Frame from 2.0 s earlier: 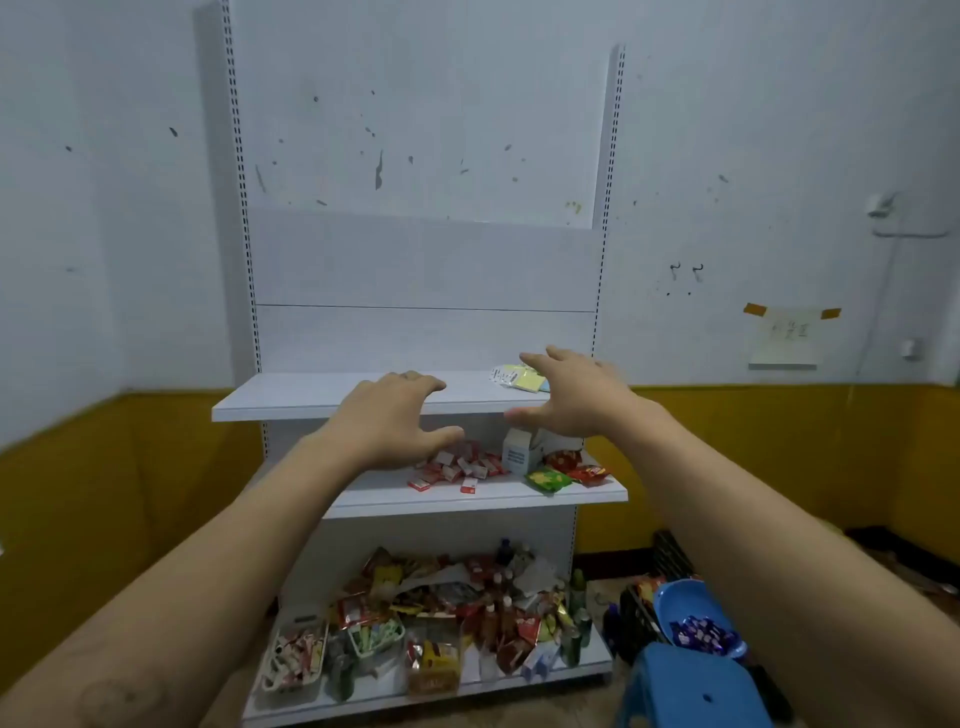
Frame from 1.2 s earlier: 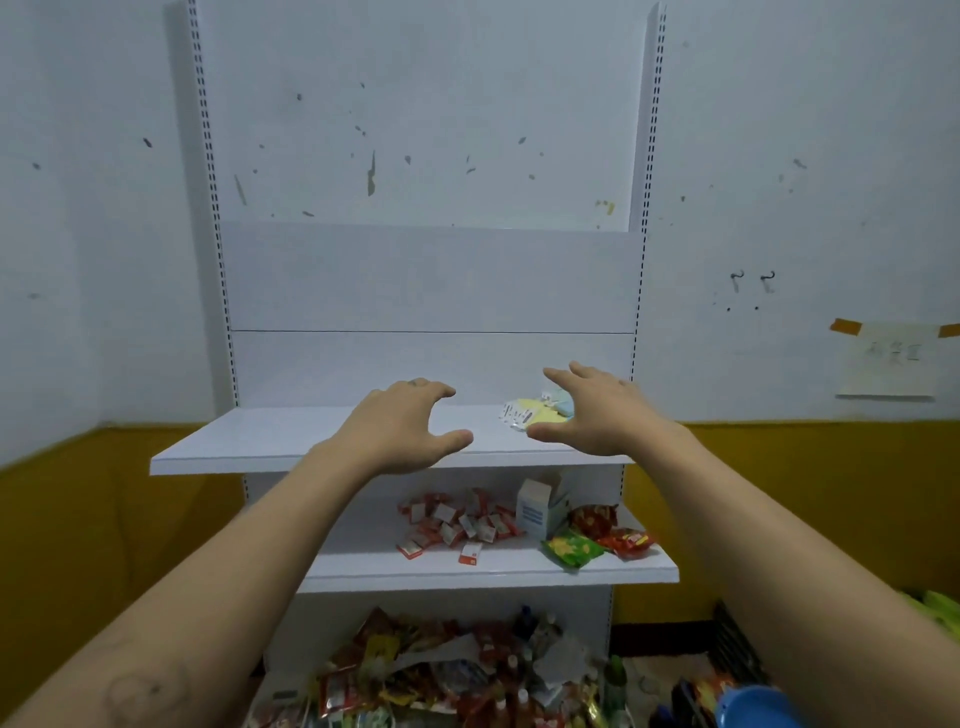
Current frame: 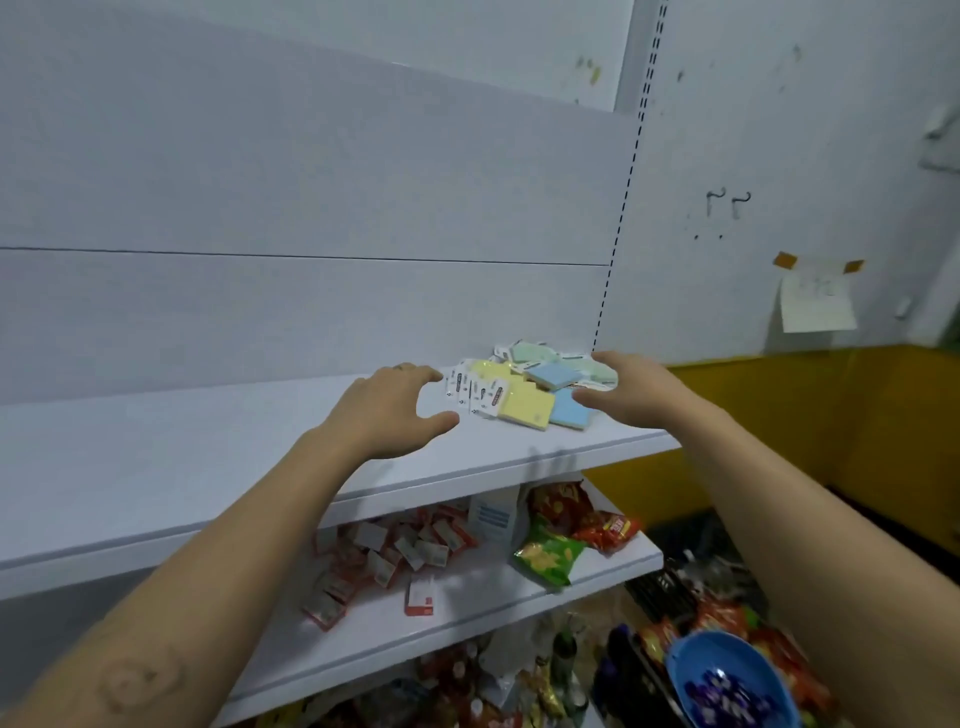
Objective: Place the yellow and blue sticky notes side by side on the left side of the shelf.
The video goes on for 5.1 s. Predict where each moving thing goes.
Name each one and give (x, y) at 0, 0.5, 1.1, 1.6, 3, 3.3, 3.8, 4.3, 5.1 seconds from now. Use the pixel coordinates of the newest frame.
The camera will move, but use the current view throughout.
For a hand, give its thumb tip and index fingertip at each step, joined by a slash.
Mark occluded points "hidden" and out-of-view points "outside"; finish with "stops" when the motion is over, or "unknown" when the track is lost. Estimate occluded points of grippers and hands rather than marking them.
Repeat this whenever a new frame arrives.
yellow sticky note pack: (521, 402) (521, 402) (527, 398) (502, 395) (498, 396) (494, 388) (404, 355) (146, 382) outside
blue sticky note pack: (550, 374) (550, 374) (549, 371) (561, 362) (537, 377) (542, 364) (481, 330) (276, 340) (43, 357)
left hand: (460, 412)/(443, 369) (528, 397)/(511, 368) (545, 415)/(514, 381) (512, 406)/(478, 376) (505, 398)/(476, 391) (488, 382)/(479, 381) (395, 357)/(389, 343) (122, 392)/(105, 375) outside
right hand: (569, 390)/(590, 351) (587, 376)/(604, 355) (541, 379)/(561, 362) (559, 375)/(575, 357) (545, 381)/(559, 374) (552, 374)/(566, 368) (496, 344)/(506, 334) (304, 349)/(311, 341) (75, 367)/(84, 357)

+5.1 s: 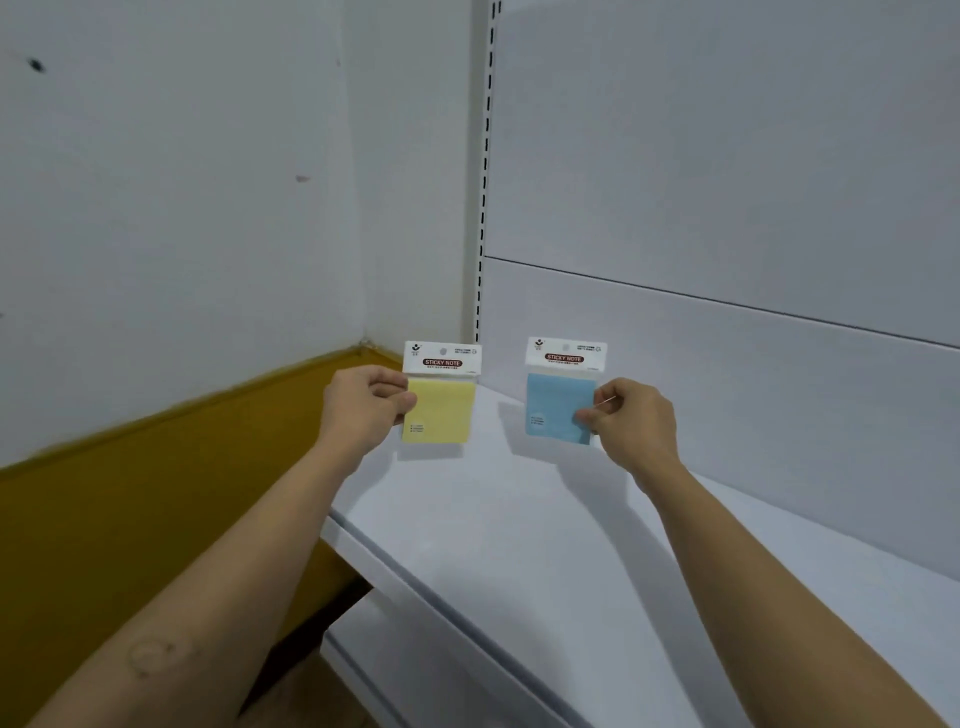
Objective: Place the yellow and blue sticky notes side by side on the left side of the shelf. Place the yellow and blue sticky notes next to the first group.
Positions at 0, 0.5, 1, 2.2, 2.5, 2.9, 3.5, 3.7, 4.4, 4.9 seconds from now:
yellow sticky note pack: (439, 395) (477, 380) (497, 369) (504, 371) (500, 368) (493, 353) stops
blue sticky note pack: (561, 393) (558, 389) (542, 385) (540, 382) stops
left hand: (412, 398)/(407, 385) (452, 380)/(453, 369) (476, 365)/(476, 356) (486, 379)/(482, 368) (488, 389)/(470, 366) (518, 368)/(522, 327) (744, 430)/(766, 361) (947, 512)/(958, 431) outside outside
right hand: (581, 414)/(591, 408) (575, 410)/(584, 404) (554, 405)/(560, 402) (548, 405)/(558, 406) (539, 395)/(565, 398) (560, 358)/(607, 315) (787, 439)/(897, 380) outside unknown

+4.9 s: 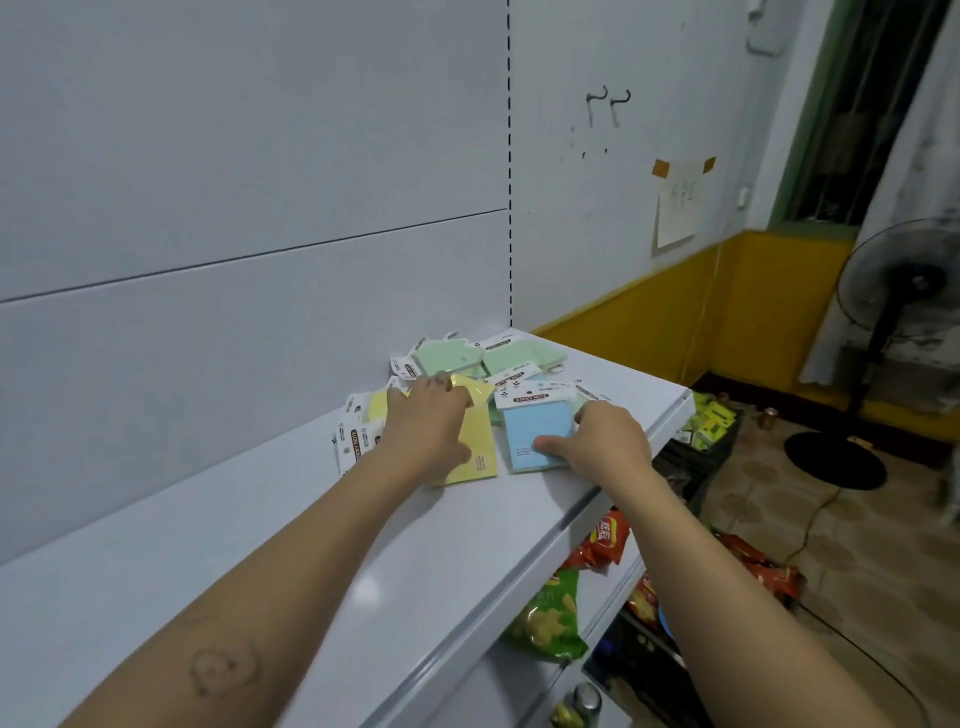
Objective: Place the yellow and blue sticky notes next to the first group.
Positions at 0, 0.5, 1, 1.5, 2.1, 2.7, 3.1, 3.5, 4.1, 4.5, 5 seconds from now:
yellow sticky note pack: (470, 444) (431, 445) (409, 446) (384, 447) (239, 456) outside hidden hidden outside outside outside
blue sticky note pack: (537, 428) (546, 430) (509, 411) (472, 430) (362, 419) outside outside outside outside outside outside
left hand: (465, 448)/(465, 396) (442, 412)/(456, 417) (416, 449)/(362, 455) (387, 460)/(354, 459) (219, 480)/(203, 481) outside unknown
right hand: (529, 437)/(573, 437) (544, 436)/(583, 415) (520, 408)/(543, 396) (486, 446)/(504, 440) (394, 431)/(398, 414) outside outside outside outside outside outside

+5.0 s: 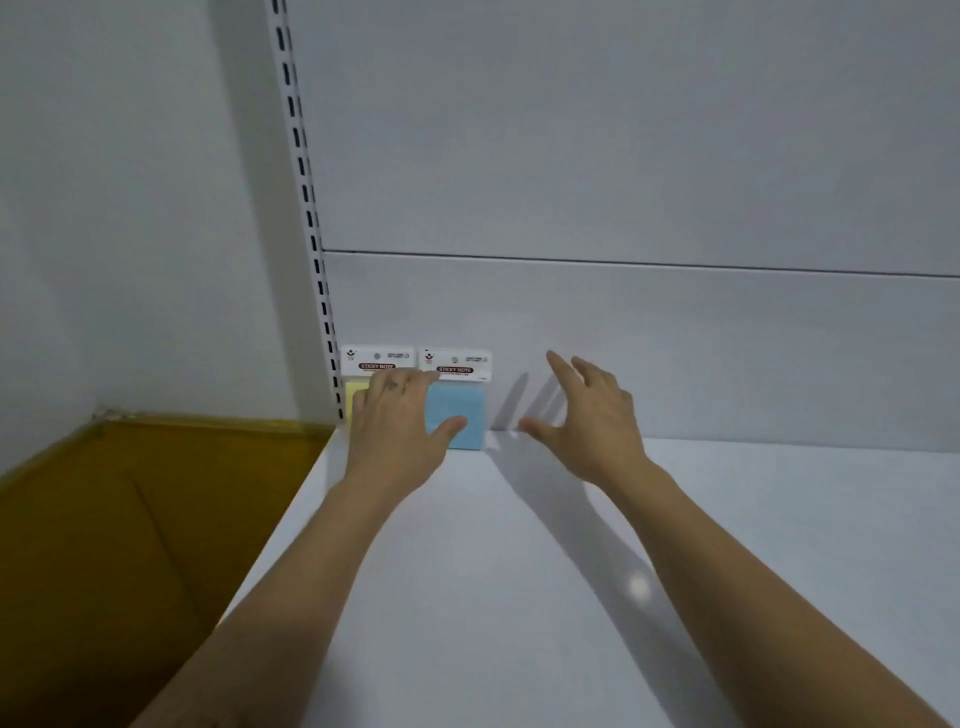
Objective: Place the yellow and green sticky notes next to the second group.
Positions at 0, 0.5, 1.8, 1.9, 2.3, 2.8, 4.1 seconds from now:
left hand: (462, 413)/(433, 371) (745, 414)/(714, 360) outside outside outside outside outside
right hand: (521, 413)/(556, 345) (784, 406)/(827, 333) outside outside outside outside outside

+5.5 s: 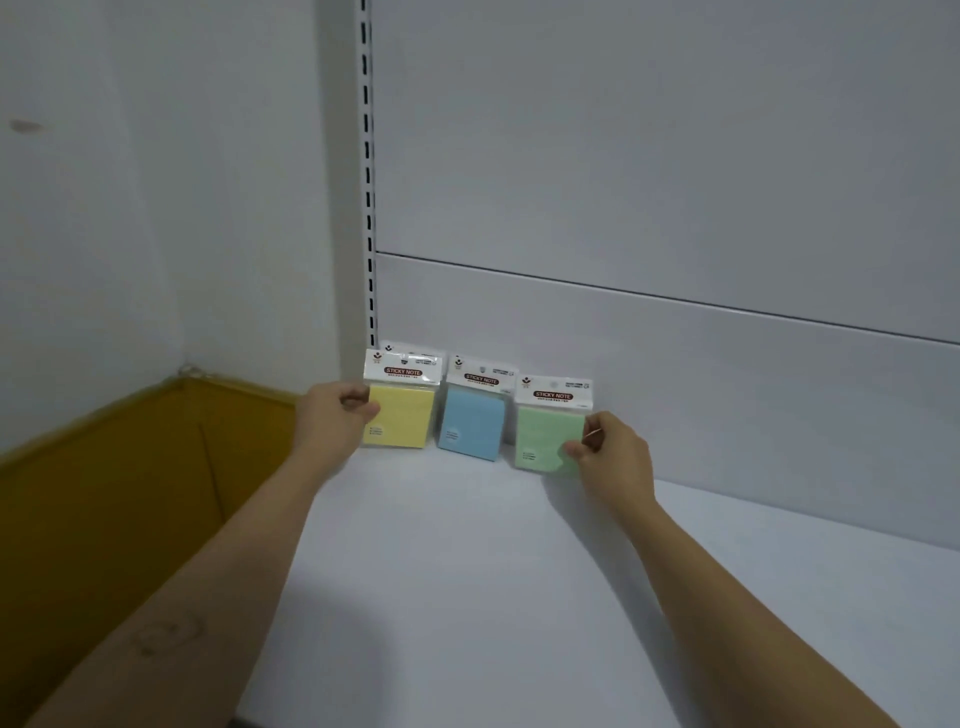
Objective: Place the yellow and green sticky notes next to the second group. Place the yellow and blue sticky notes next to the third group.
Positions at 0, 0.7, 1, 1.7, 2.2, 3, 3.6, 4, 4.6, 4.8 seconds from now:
left hand: (375, 411)/(377, 399) (397, 414)/(379, 396) (395, 412)/(379, 398) (403, 400)/(377, 363) (595, 417)/(587, 356) outside outside outside outside outside
right hand: (570, 447)/(576, 440) (558, 456)/(571, 448) (559, 452)/(574, 451) (575, 434)/(622, 407) (650, 403)/(701, 332) outside outside outside outside outside

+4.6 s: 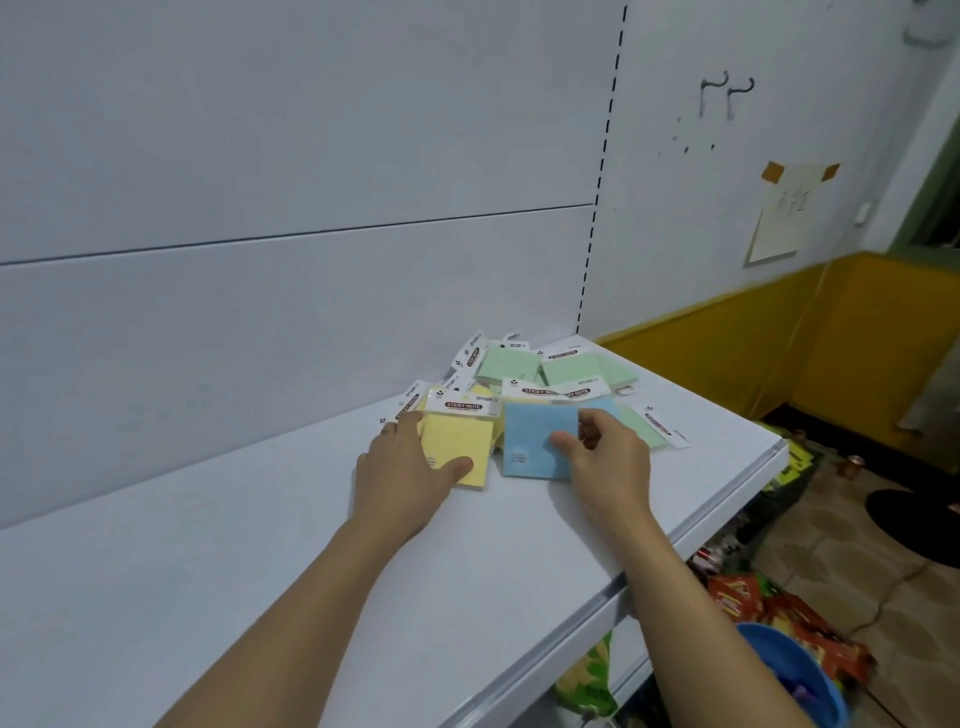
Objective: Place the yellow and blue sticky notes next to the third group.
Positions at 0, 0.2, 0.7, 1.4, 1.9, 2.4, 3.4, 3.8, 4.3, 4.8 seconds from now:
yellow sticky note pack: (456, 440) (448, 441) (433, 426) (434, 420) (258, 393) outside outside outside outside outside
blue sticky note pack: (538, 431) (534, 431) (529, 428) (529, 427) (387, 359) outside outside outside outside outside
left hand: (467, 457)/(419, 412) (456, 456)/(433, 427) (421, 446)/(413, 424) (413, 449)/(412, 428) (222, 427)/(216, 407) outside unknown
right hand: (553, 429)/(563, 419) (545, 432)/(559, 428) (537, 438)/(577, 377) (544, 435)/(554, 432) (417, 364)/(423, 357) (34, 397)/(43, 382) outside outside outside outside

